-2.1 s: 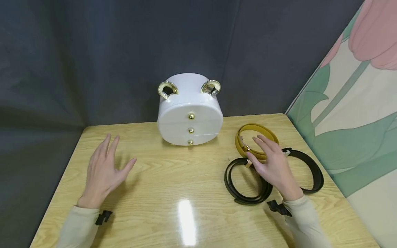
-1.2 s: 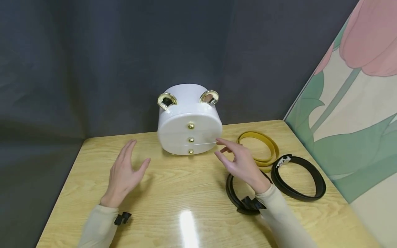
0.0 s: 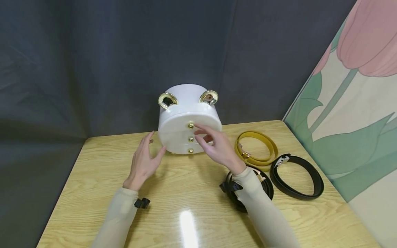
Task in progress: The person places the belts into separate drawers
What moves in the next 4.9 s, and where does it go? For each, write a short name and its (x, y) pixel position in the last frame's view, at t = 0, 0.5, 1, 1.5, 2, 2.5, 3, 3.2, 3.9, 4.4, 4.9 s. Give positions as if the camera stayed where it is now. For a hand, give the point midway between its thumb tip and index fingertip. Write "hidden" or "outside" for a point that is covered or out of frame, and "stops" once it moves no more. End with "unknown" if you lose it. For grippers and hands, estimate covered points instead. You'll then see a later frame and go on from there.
white top drawer with gold knob: (190, 123) (190, 123) (190, 125) (190, 125) (190, 127) (190, 130) (191, 133) (190, 134) (191, 137) stops
left hand: (164, 139) (168, 136) (168, 134) (168, 132) (168, 132) (168, 132) (167, 134) (167, 134) (167, 135) (167, 135) (162, 131)
right hand: (199, 132) (194, 130) (192, 128) (193, 128) (194, 130) (193, 135) (194, 140) (194, 141) (196, 147) (197, 152) (196, 154)

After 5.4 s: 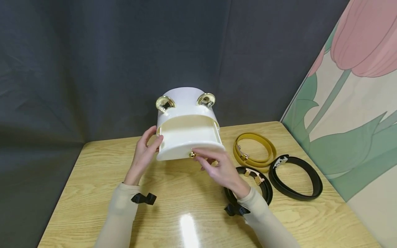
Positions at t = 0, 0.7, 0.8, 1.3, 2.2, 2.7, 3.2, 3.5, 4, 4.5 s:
right hand: (199, 156) (214, 169) (214, 172) (223, 181) (233, 195) (237, 200) (239, 203) (240, 206) (241, 206) (238, 204)

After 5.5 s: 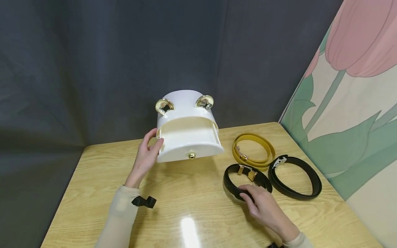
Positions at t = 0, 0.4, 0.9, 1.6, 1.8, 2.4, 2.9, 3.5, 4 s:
black belt with gold buckle: (247, 183) (247, 182) (245, 181) (244, 180) (244, 178) (252, 168) (253, 163) (254, 154) (249, 150)
right hand: (243, 192) (246, 190) (248, 187) (249, 182) (251, 180) (261, 171) (263, 165) (264, 157) (259, 155)

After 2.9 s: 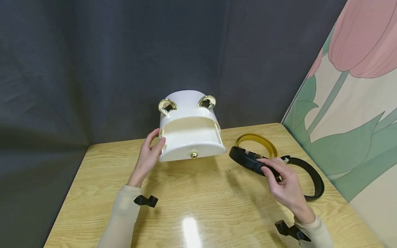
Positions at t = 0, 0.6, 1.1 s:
black belt with gold buckle: (255, 163) (256, 154) (251, 150)
right hand: (265, 165) (266, 157) (261, 155)

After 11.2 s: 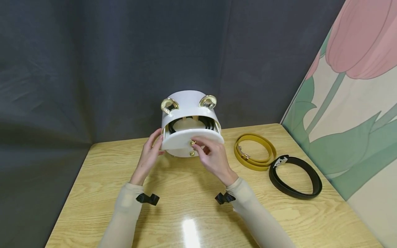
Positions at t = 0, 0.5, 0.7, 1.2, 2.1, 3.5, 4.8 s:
white top drawer with gold knob: (192, 137) (192, 136) (192, 135) (192, 133) (191, 130) (191, 127) (191, 126)
left hand: (165, 132) (165, 132) (165, 132) (166, 133) (167, 134) (168, 137) (169, 142)
right hand: (196, 143) (196, 141) (195, 140) (196, 137) (194, 133) (195, 127) (197, 141)

